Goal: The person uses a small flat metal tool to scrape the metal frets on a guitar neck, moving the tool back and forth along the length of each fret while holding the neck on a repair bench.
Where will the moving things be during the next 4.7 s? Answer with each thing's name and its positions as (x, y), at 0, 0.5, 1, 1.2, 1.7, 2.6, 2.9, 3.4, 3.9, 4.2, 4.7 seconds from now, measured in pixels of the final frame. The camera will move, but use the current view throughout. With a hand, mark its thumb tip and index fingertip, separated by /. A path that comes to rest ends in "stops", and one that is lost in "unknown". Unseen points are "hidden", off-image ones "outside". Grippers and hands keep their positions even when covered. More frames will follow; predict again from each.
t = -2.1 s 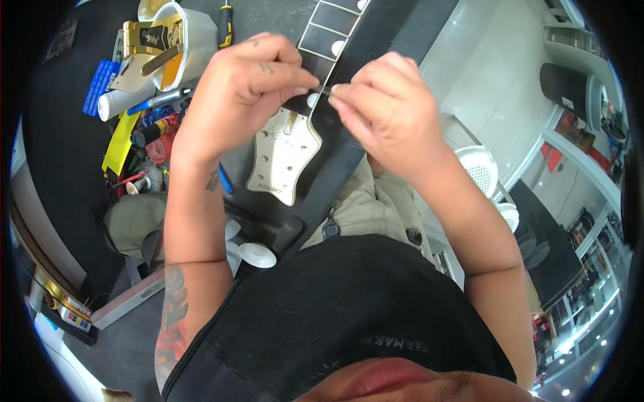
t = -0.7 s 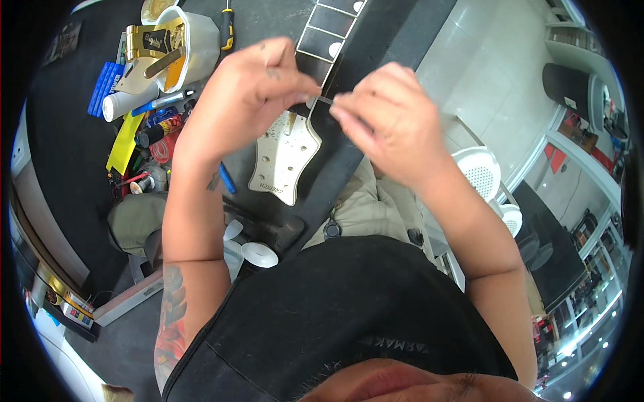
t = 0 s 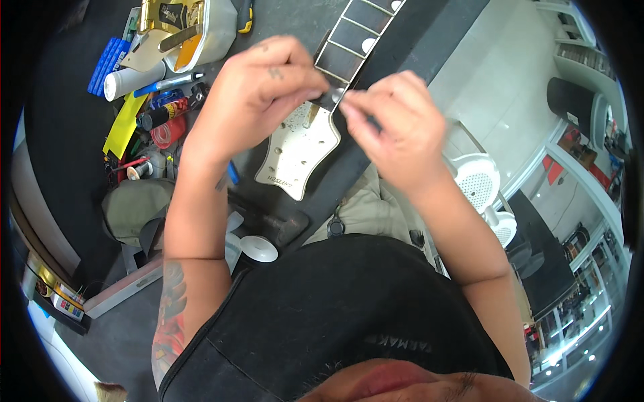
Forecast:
small flat metal scraper blade: (335, 93) (329, 121) (358, 55) (361, 46) (378, 31) (359, 52) (351, 58) (367, 20) (351, 46) (353, 33) (346, 25)
left hand: (309, 92)/(322, 84) (308, 120)/(318, 111) (330, 53)/(340, 43) (339, 41)/(345, 35) (347, 25)/(356, 18) (339, 47)/(350, 41) (330, 42)/(342, 33) (344, 17)/(350, 10) (327, 36)/(340, 30) (317, 24)/(331, 17) (321, 19)/(332, 12)
right hand: (348, 110)/(351, 102) (346, 132)/(348, 123) (370, 77)/(373, 68) (380, 59)/(381, 50) (389, 52)/(393, 41) (370, 71)/(377, 64) (368, 65)/(376, 59) (382, 35)/(387, 27) (363, 60)/(370, 55) (366, 48)/(373, 43) (360, 41)/(368, 37)

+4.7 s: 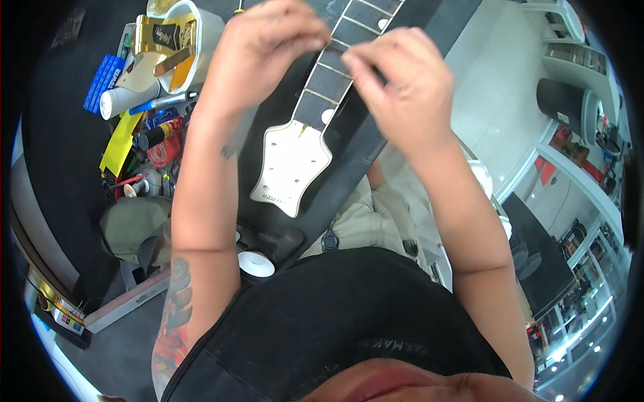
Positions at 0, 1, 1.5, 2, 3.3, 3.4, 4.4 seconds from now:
small flat metal scraper blade: (337, 47) (335, 43) (327, 53) (316, 62) (322, 61) (321, 61) (311, 94)
left hand: (313, 42)/(323, 34) (314, 43)/(322, 32) (303, 48)/(309, 39) (297, 60)/(305, 52) (293, 69)/(302, 61) (297, 66)/(304, 58) (293, 93)/(300, 84)
right hand: (350, 64)/(358, 59) (348, 58)/(356, 53) (340, 65)/(346, 59) (333, 73)/(339, 68) (330, 90)/(334, 85) (332, 87)/(336, 82) (326, 108)/(332, 104)

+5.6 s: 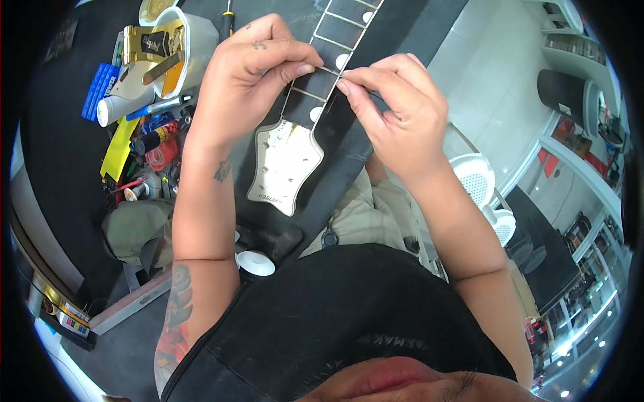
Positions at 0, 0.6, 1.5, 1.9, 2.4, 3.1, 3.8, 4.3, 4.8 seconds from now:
small flat metal scraper blade: (330, 71) (344, 46) (337, 74) (357, 29) (345, 54) (354, 42) (355, 21) (338, 49) (342, 23)
left hand: (306, 70)/(317, 61) (317, 46)/(327, 35) (312, 70)/(326, 60) (329, 27)/(345, 17) (323, 41)/(337, 32) (327, 36)/(342, 26) (328, 26)/(340, 14) (317, 43)/(328, 31) (315, 26)/(324, 18)
right hand: (341, 90)/(350, 84) (352, 69)/(358, 63) (353, 87)/(358, 79) (375, 44)/(378, 35) (365, 61)/(369, 50) (369, 58)/(376, 49) (362, 48)/(370, 40) (356, 60)/(360, 52) (356, 45)/(358, 34)

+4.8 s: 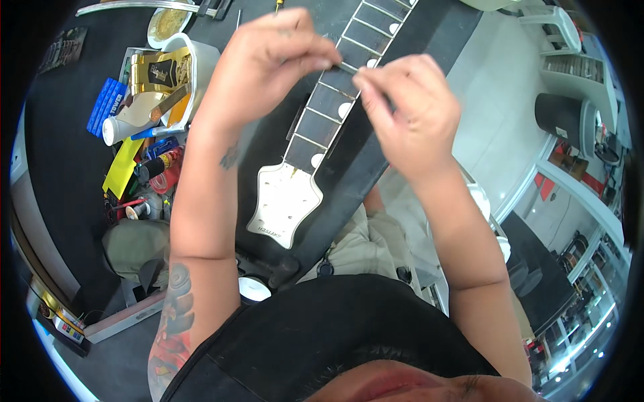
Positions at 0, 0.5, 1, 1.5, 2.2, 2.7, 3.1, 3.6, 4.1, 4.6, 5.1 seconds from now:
small flat metal scraper blade: (347, 67) (340, 65) (328, 85) (339, 56) (338, 61) (322, 83) (331, 62) (332, 58) (314, 86) (347, 34) (336, 58)
left hand: (321, 69)/(330, 61) (321, 63)/(329, 53) (310, 72)/(317, 62) (316, 60)/(325, 50) (311, 66)/(318, 57) (302, 74)/(311, 67) (309, 63)/(315, 54) (307, 60)/(314, 53) (294, 80)/(303, 74) (330, 39)/(336, 30) (314, 51)/(317, 44)
right hand: (359, 90)/(362, 81) (353, 90)/(357, 82) (348, 91)/(349, 82) (353, 79)/(355, 71) (349, 82)/(350, 73) (339, 89)/(339, 83) (348, 75)/(348, 65) (346, 73)/(345, 64) (333, 98)/(333, 89) (364, 55)/(368, 49) (355, 62)/(353, 56)

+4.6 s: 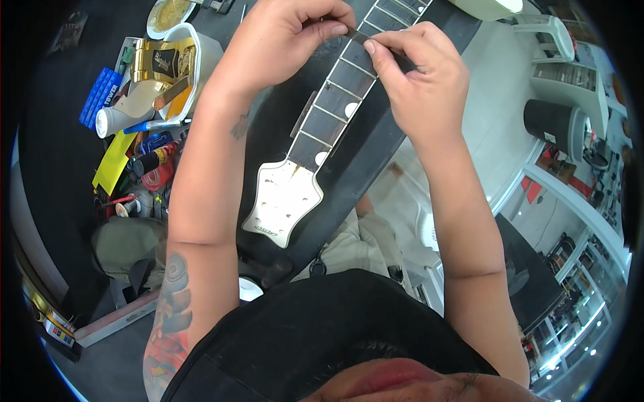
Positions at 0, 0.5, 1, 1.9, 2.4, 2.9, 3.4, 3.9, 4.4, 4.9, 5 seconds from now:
small flat metal scraper blade: (358, 36) (346, 59) (358, 38) (363, 39) (353, 64) (366, 56) (371, 45) (361, 71) (371, 64) (382, 55) (380, 59)
left hand: (341, 39)/(348, 31) (324, 50)/(328, 43) (333, 40)/(338, 32) (341, 38)/(350, 28) (332, 53)/(344, 45) (341, 52)/(352, 44) (348, 44)/(360, 37) (341, 58)/(354, 50) (346, 53)/(357, 48) (356, 46)/(368, 37) (356, 48)/(368, 39)
right hand: (374, 57)/(377, 52) (365, 63)/(364, 58) (368, 59)/(371, 52) (379, 56)/(380, 47) (373, 72)/(372, 63) (380, 68)/(382, 60) (381, 68)/(385, 61) (378, 80)/(379, 72) (379, 85)/(384, 79) (393, 71)/(396, 65) (389, 77)/(393, 71)

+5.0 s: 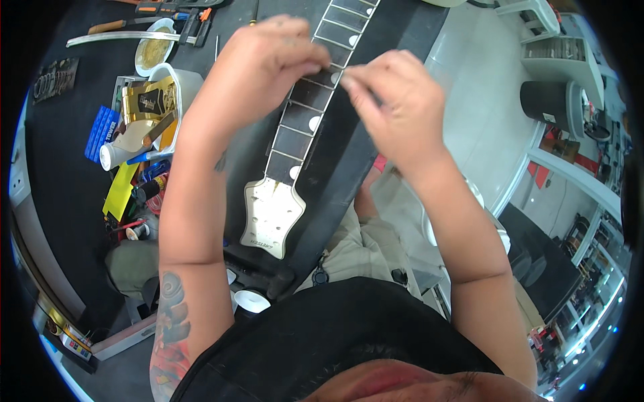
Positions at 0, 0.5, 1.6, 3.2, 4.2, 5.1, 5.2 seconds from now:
small flat metal scraper blade: (336, 69) (338, 68) (333, 88) (339, 69) (337, 40) (328, 38) (323, 56)
left hand: (312, 64)/(320, 53) (315, 64)/(326, 54) (310, 77)/(322, 69) (314, 60)/(325, 53) (311, 43)/(323, 33) (307, 44)/(313, 34) (303, 49)/(309, 39)
right hand: (350, 85)/(350, 78) (355, 80)/(355, 73) (349, 96)/(352, 89) (354, 80)/(357, 71) (350, 63)/(351, 55) (344, 50)/(343, 43) (337, 63)/(336, 55)

